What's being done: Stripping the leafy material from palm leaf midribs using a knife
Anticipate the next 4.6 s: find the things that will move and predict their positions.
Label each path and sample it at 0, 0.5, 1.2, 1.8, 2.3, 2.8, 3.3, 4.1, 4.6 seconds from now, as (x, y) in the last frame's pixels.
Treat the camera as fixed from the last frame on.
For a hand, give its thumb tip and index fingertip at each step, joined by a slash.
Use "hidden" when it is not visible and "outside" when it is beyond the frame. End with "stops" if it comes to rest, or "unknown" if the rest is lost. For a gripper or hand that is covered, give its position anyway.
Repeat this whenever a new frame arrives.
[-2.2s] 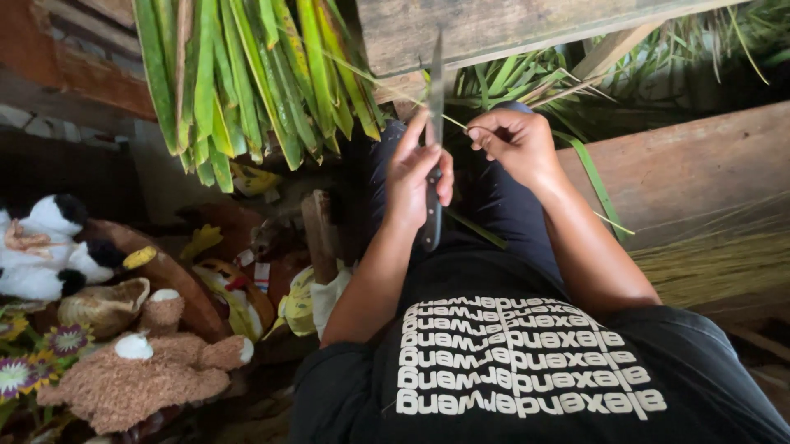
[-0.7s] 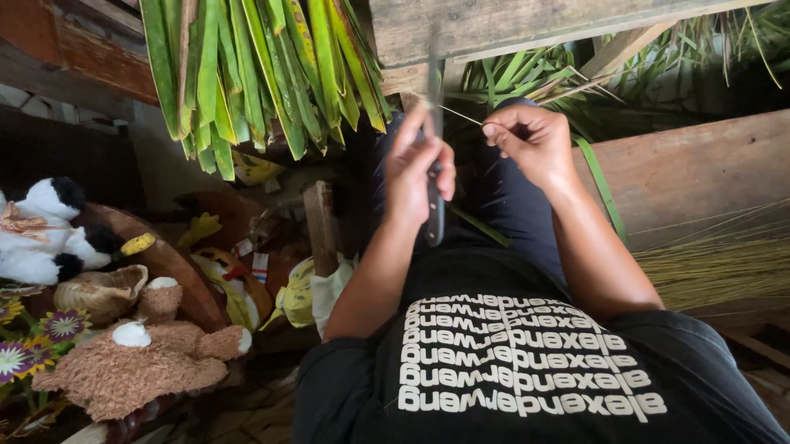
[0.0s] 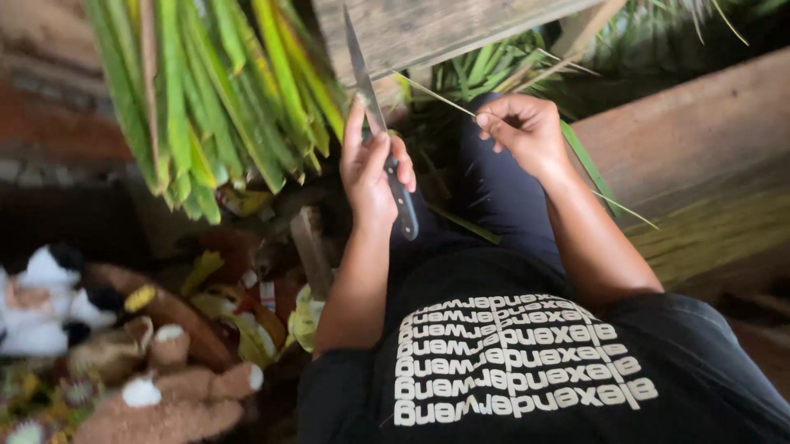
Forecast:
black-handled knife: (378, 126) (407, 134) (439, 146) (448, 146) (446, 139) (452, 146) (455, 132) (370, 118) (372, 130)
thin stripped palm midrib: (481, 118) (406, 52) (440, 23) (460, 43) (512, 31) hidden hidden hidden hidden
left hand: (383, 135)/(358, 97) (427, 150)/(412, 123) (453, 152)/(447, 141) (462, 147)/(457, 142) (461, 149)/(456, 134) (465, 155)/(462, 149) (469, 170)/(470, 167) (393, 152)/(386, 134) (392, 158)/(385, 142)
right hand: (481, 119)/(481, 121) (417, 61)/(409, 61) (440, 20)/(427, 13) (487, 60)/(442, 55) (494, 66)/(483, 59) (460, 102)/(461, 112) (470, 102)/(469, 103) (388, 98)/(382, 83) (381, 96)/(389, 88)

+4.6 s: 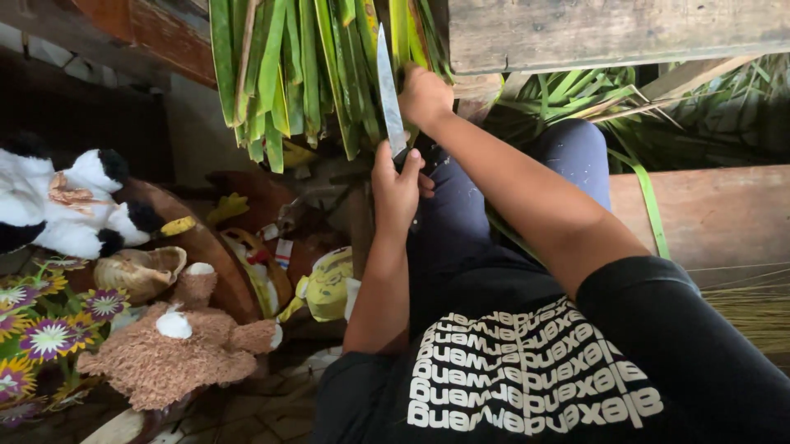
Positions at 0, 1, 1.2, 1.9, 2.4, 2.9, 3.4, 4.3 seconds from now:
black-handled knife: (395, 126) (467, 158) (463, 154) (492, 161) (484, 154) (478, 153) (478, 154) (456, 134)
yellow-green palm leaf with dry brown tip: (417, 39) (459, 52) (475, 58) (461, 78) (460, 78) (459, 77) (446, 75) (443, 86)
left hand: (415, 155)/(408, 138) (468, 168)/(471, 165) (465, 165)/(470, 167) (497, 158)/(493, 141) (487, 153)/(488, 135) (474, 156)/(480, 135) (474, 162)/(478, 139) (451, 136)/(445, 115)
right hand: (402, 89)/(411, 81) (503, 153)/(505, 134) (512, 133)/(497, 142) (499, 157)/(495, 156) (499, 148)/(497, 151) (498, 145)/(494, 151) (494, 143)/(494, 150) (498, 164)/(490, 176)

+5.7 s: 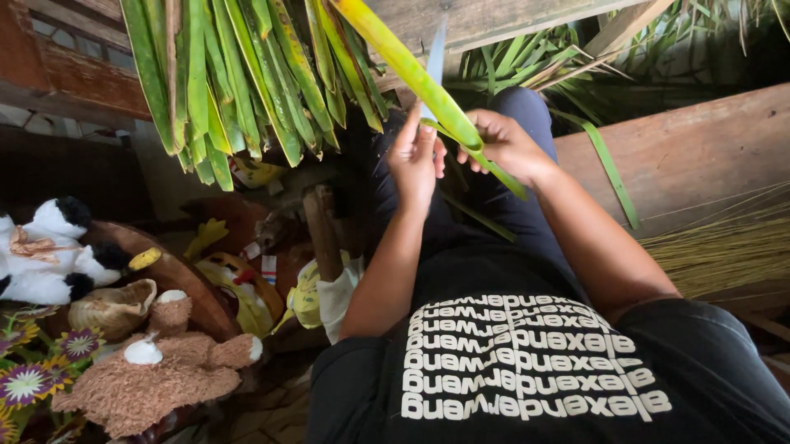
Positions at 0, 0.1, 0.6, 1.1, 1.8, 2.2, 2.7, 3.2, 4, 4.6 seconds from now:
black-handled knife: (430, 113) (440, 117) (424, 114) (441, 123) (431, 118) (447, 124) (431, 122) (447, 128) (427, 120) (410, 118)
yellow-green palm leaf with dry brown tip: (413, 74) (422, 74) (420, 85) (435, 87) (437, 102) (449, 102) (451, 118) (467, 120) (462, 125) (466, 129)
left hand: (428, 126)/(418, 101) (438, 129)/(426, 104) (424, 122)/(412, 99) (443, 131)/(431, 107) (430, 124)/(417, 102) (450, 131)/(438, 107) (435, 128)/(418, 106) (450, 132)/(436, 98) (432, 129)/(414, 98) (414, 125)/(392, 95)
right hand: (467, 147)/(459, 132) (463, 137)/(451, 116) (466, 139)/(458, 127) (465, 133)/(454, 122) (471, 136)/(459, 130) (464, 121)/(460, 117) (466, 131)/(455, 123) (466, 121)/(457, 111) (464, 119)/(452, 117) (466, 123)/(459, 124)

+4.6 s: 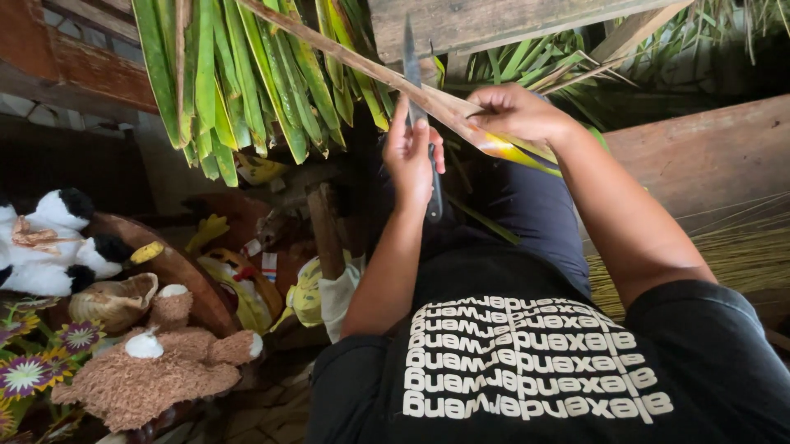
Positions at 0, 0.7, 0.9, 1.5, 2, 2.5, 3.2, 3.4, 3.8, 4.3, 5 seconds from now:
black-handled knife: (420, 117) (424, 117) (444, 122) (427, 119) (428, 116) (447, 123) (432, 123) (431, 134) (450, 164) (412, 115) (461, 133)
yellow-green palm leaf with dry brown tip: (475, 130) (474, 121) (476, 118) (477, 116) (478, 118) (492, 121) (541, 129) (537, 92) (574, 85) (431, 94) (442, 107)
left hand: (424, 124)/(403, 94) (429, 124)/(412, 97) (450, 132)/(433, 101) (434, 126)/(414, 96) (431, 127)/(415, 96) (450, 126)/(451, 109) (434, 130)/(421, 106) (437, 145)/(425, 122) (454, 178)/(458, 164) (418, 122)/(413, 115) (461, 139)/(455, 110)
right hand: (476, 124)/(469, 125) (477, 121)/(475, 123) (465, 108)/(460, 109) (468, 115)/(466, 118) (465, 112)/(462, 114) (466, 112)/(462, 114) (498, 126)/(504, 132) (498, 83)/(501, 86) (521, 39)/(522, 49) (468, 94)/(437, 66) (482, 128)/(485, 139)

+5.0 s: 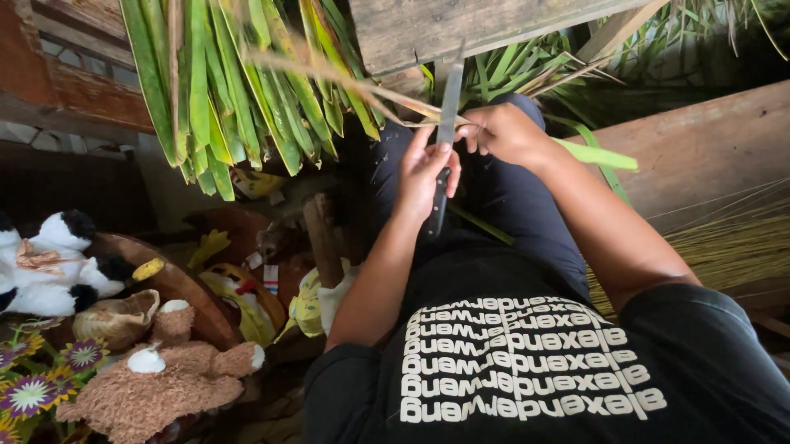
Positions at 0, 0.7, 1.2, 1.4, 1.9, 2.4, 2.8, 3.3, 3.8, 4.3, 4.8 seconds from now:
black-handled knife: (446, 138) (454, 143) (439, 139) (428, 133) (442, 135) (466, 149) (470, 149) (460, 149) (444, 140) (456, 147) (432, 126)
yellow-green palm leaf with dry brown tip: (426, 113) (365, 92) (364, 91) (345, 86) (338, 66) (349, 73) (365, 84) (359, 90) (379, 84) (385, 87) (370, 90)
left hand: (445, 144)/(438, 116) (456, 152)/(454, 130) (442, 144)/(440, 127) (431, 139)/(427, 122) (445, 143)/(440, 121) (465, 158)/(457, 120) (467, 160)/(464, 118) (460, 152)/(455, 121) (447, 138)/(439, 114) (459, 147)/(454, 120) (432, 132)/(428, 112)
right hand: (466, 132)/(470, 143) (472, 141)/(476, 153) (476, 146)/(479, 154) (472, 146)/(479, 155) (467, 132)/(476, 154) (488, 134)/(477, 137) (496, 132)/(482, 131) (473, 128)/(479, 139) (476, 139)/(474, 149) (478, 141)/(470, 142) (483, 152)/(470, 149)

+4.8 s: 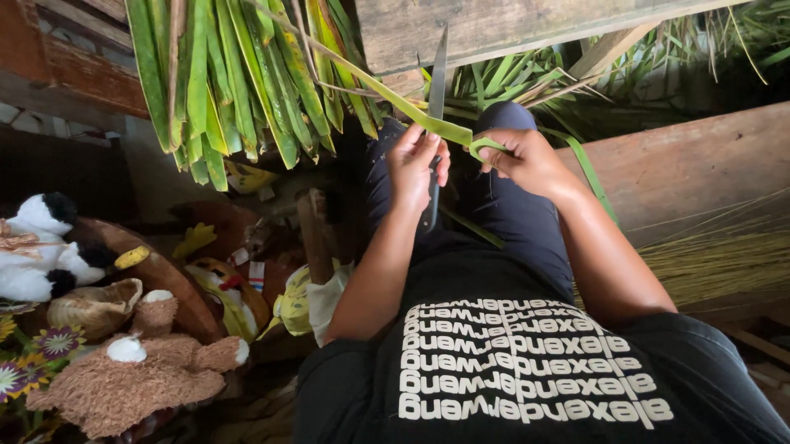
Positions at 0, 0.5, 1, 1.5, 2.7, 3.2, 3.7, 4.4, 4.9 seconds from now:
black-handled knife: (436, 127) (462, 143) (445, 133) (439, 121) (448, 137) (430, 128) (453, 139) (452, 140) (437, 130)
yellow-green palm leaf with dry brown tip: (377, 86) (401, 71) (434, 109) (431, 96) (450, 118) (443, 124) (462, 129) (473, 132) (476, 142)
left hand: (436, 133)/(433, 112) (464, 149)/(457, 116) (444, 138)/(440, 108) (442, 131)/(429, 100) (452, 143)/(438, 114) (431, 135)/(415, 111) (457, 143)/(444, 115) (456, 145)/(444, 120) (439, 136)/(427, 113)
right hand: (485, 155)/(473, 151) (482, 140)/(466, 125) (472, 142)/(459, 133) (478, 147)/(460, 135) (463, 126)/(452, 126) (480, 140)/(469, 139) (462, 127)/(453, 128) (466, 124)/(458, 121) (476, 140)/(466, 139)

